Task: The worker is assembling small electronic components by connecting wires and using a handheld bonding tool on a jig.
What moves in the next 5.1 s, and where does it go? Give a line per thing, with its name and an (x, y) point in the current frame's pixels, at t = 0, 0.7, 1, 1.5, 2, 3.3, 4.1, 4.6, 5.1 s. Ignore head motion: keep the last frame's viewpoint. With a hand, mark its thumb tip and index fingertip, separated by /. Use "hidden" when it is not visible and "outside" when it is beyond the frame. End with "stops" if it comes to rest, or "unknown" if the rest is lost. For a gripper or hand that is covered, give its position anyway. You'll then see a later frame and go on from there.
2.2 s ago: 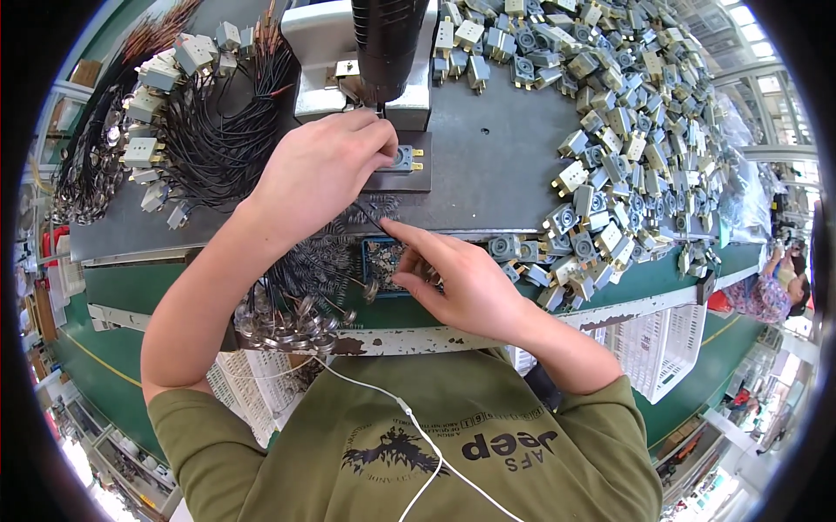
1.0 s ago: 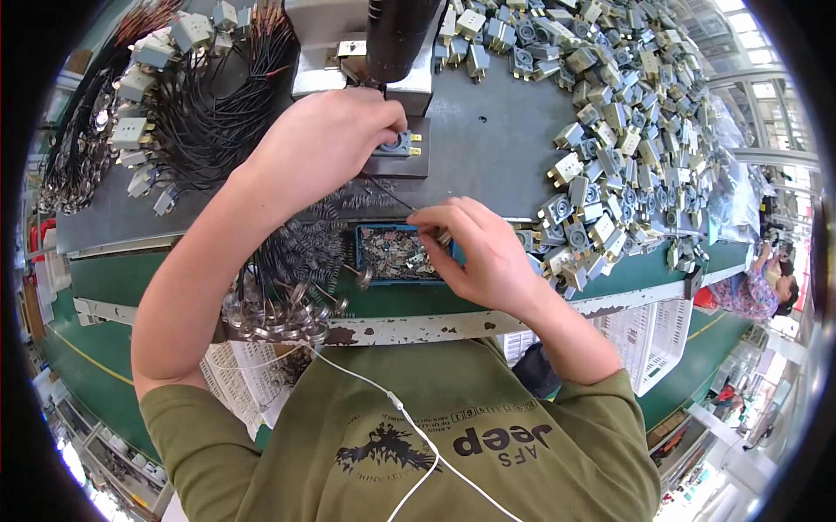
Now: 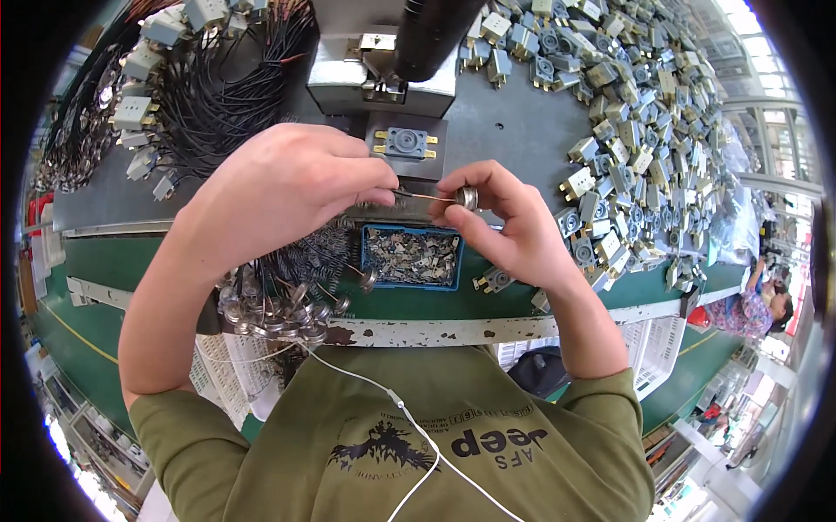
black electric screwdriver: (434, 26) (434, 26) (434, 26) (434, 26) (434, 26) outside outside outside outside
round metal cap with black wire: (466, 198) (448, 157) (401, 196) (402, 206) (403, 197) (406, 142) stops
left hand: (369, 201)/(371, 187) (391, 202)/(395, 184) (352, 200)/(354, 188) (376, 218)/(351, 196) (375, 216)/(413, 174) (389, 160)/(410, 133) stops
right hand: (450, 215)/(442, 190) (483, 168)/(465, 133) (434, 170)/(408, 160) (416, 219)/(409, 179) (442, 186)/(447, 114) outside outside unknown

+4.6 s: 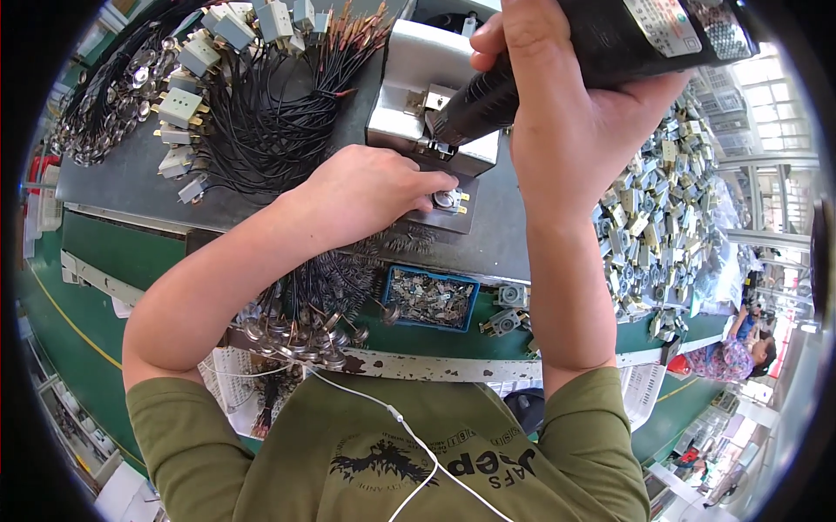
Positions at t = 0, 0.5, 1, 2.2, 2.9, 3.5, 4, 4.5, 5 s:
black electric screwdriver: (594, 50) (599, 79) (615, 123) (595, 158) (643, 107) (602, 72) (595, 62) (613, 94) (554, 91)
left hand: (414, 204)/(440, 188) (418, 207)/(437, 184) (420, 205)/(434, 179) (423, 213)/(444, 193) (430, 311)/(434, 305) (424, 312)/(436, 305) (429, 312)/(439, 303) (420, 212)/(413, 204) (408, 207)/(407, 197)
right hand: outside (517, 31)/(582, 17) (534, 82)/(555, 84) (530, 84)/(573, 60) (631, 33)/(636, 33) (524, 12)/(554, 11) (508, 9)/(622, 24) (543, 66)/(610, 47) (488, 76)/(581, 41)

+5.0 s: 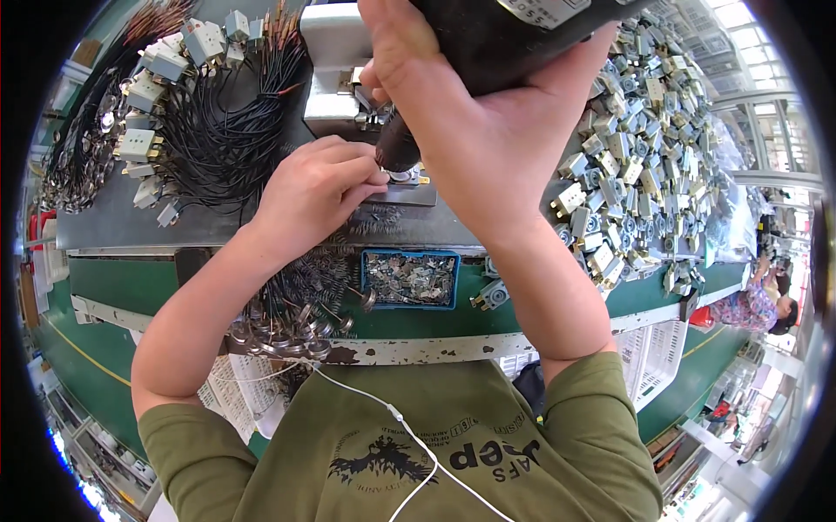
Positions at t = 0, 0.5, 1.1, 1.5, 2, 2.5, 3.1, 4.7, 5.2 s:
black electric screwdriver: (490, 33) (536, 51) (523, 53) (496, 48) (554, 55) (562, 84) (541, 64) (376, 43) (379, 45)
left hand: (371, 187)/(367, 178) (370, 188)/(369, 178) (372, 189)/(371, 179) (370, 189)/(372, 181) (375, 192)/(373, 181) (392, 189)/(384, 170) (392, 194)/(387, 170) (374, 188)/(370, 174) (382, 178)/(369, 158)
right hand: (357, 29)/outside (372, 17)/outside (382, 23)/outside (352, 36)/outside (404, 40)/(441, 13) (384, 66)/(418, 31) (388, 57)/(419, 25) (269, 65)/outside (270, 85)/outside

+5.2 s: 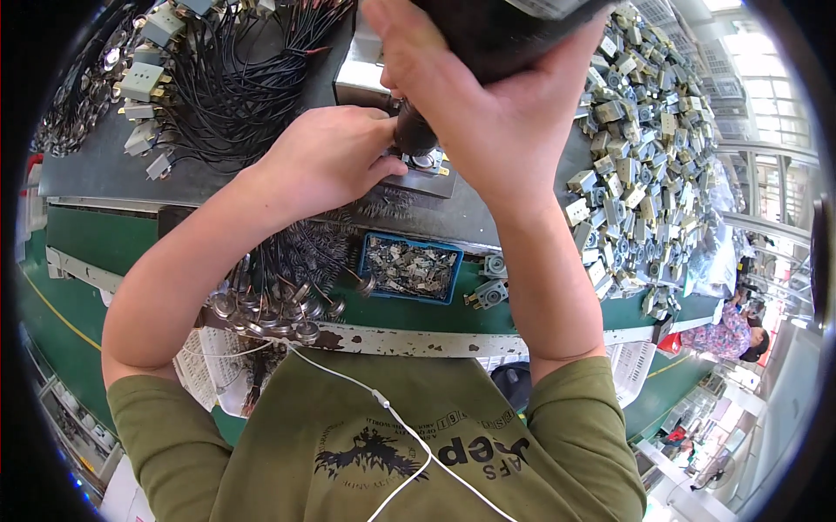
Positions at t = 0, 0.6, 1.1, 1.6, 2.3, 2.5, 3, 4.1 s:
black electric screwdriver: (483, 29) (655, 70) (565, 28) stops
gray switch housing with brass terminals: (427, 163) (421, 184) outside hidden hidden hidden hidden hidden
round metal cap with black wire: (423, 158) (416, 178) hidden hidden hidden hidden hidden hidden
gray switch housing with brass terminals: hidden hidden hidden (543, 127) (512, 179) (507, 181) (436, 181) (433, 186)
small coil spring: hidden hidden (303, 122) (303, 122) (311, 135) (312, 137) (318, 146) (371, 163)
left hand: (397, 163)/(386, 140) (400, 190)/(425, 162) outside (295, 13)/outside (303, 123)/(302, 111) (319, 131)/(312, 118) (321, 157)/(321, 134) (360, 178)/(371, 149)
right hand: (349, 33)/outside (630, 3)/(655, 11) (558, 113)/(561, 74) (537, 136)/(537, 97) (498, 197)/(545, 123) (494, 201)/(523, 130) (437, 196)/(434, 161) (384, 181)/(376, 152)

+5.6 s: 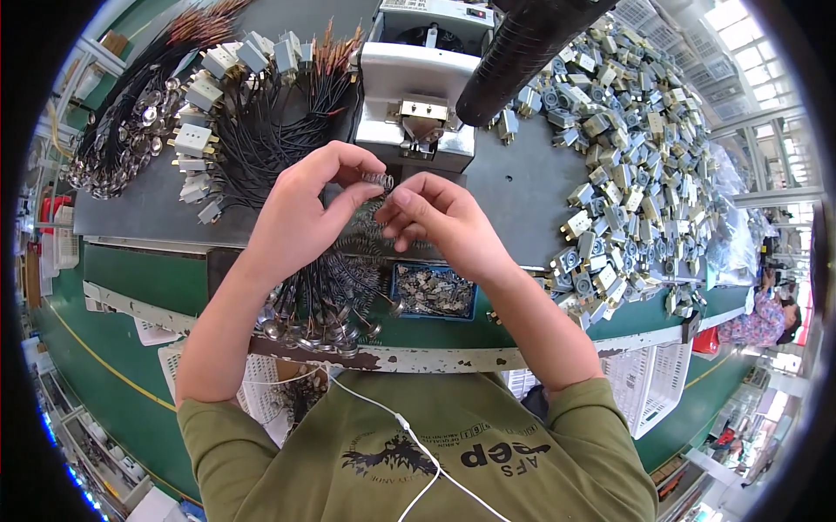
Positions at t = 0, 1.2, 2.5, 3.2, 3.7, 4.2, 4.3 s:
round metal cap with black wire: hidden hidden hidden (483, 265) (488, 251) (468, 226) (473, 204)
small coil spring: (378, 180) (384, 174) (319, 166) hidden hidden hidden hidden
left hand: (368, 189)/(370, 170) (369, 180)/(369, 165) (316, 169)/(320, 151) (426, 199)/(427, 190) (425, 242)/(433, 223) (398, 226)/(399, 213) (406, 231)/(402, 215)
right hand: (395, 196)/(388, 196) (387, 188)/(382, 159) (429, 257)/(414, 243) (456, 267)/(450, 234) (473, 263)/(480, 228) (469, 223)/(447, 204) (473, 215)/(461, 190)

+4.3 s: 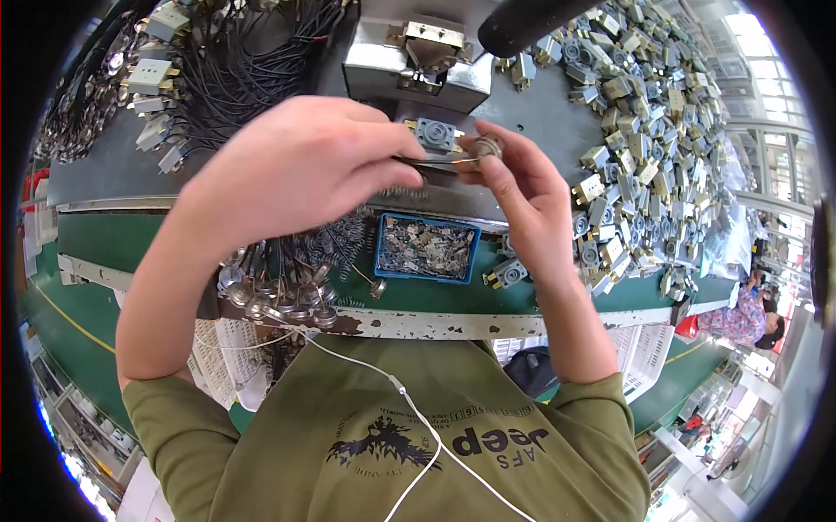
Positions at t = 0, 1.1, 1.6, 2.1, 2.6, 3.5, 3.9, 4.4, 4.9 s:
black electric screwdriver: (536, 16) (536, 16) (536, 16) (536, 16) (536, 16) (536, 16) (536, 16) (666, 47) outside
round metal cap with black wire: (485, 150) (454, 181) (465, 184) (469, 182) (461, 167) (427, 208) (432, 134) (436, 135) (441, 137)
right hand: (482, 163)/(468, 133) (457, 190)/(442, 165) (462, 191)/(446, 169) (461, 186)/(446, 165) (457, 176)/(448, 141) (455, 179)/(468, 113) (582, 107)/(624, 56) unknown

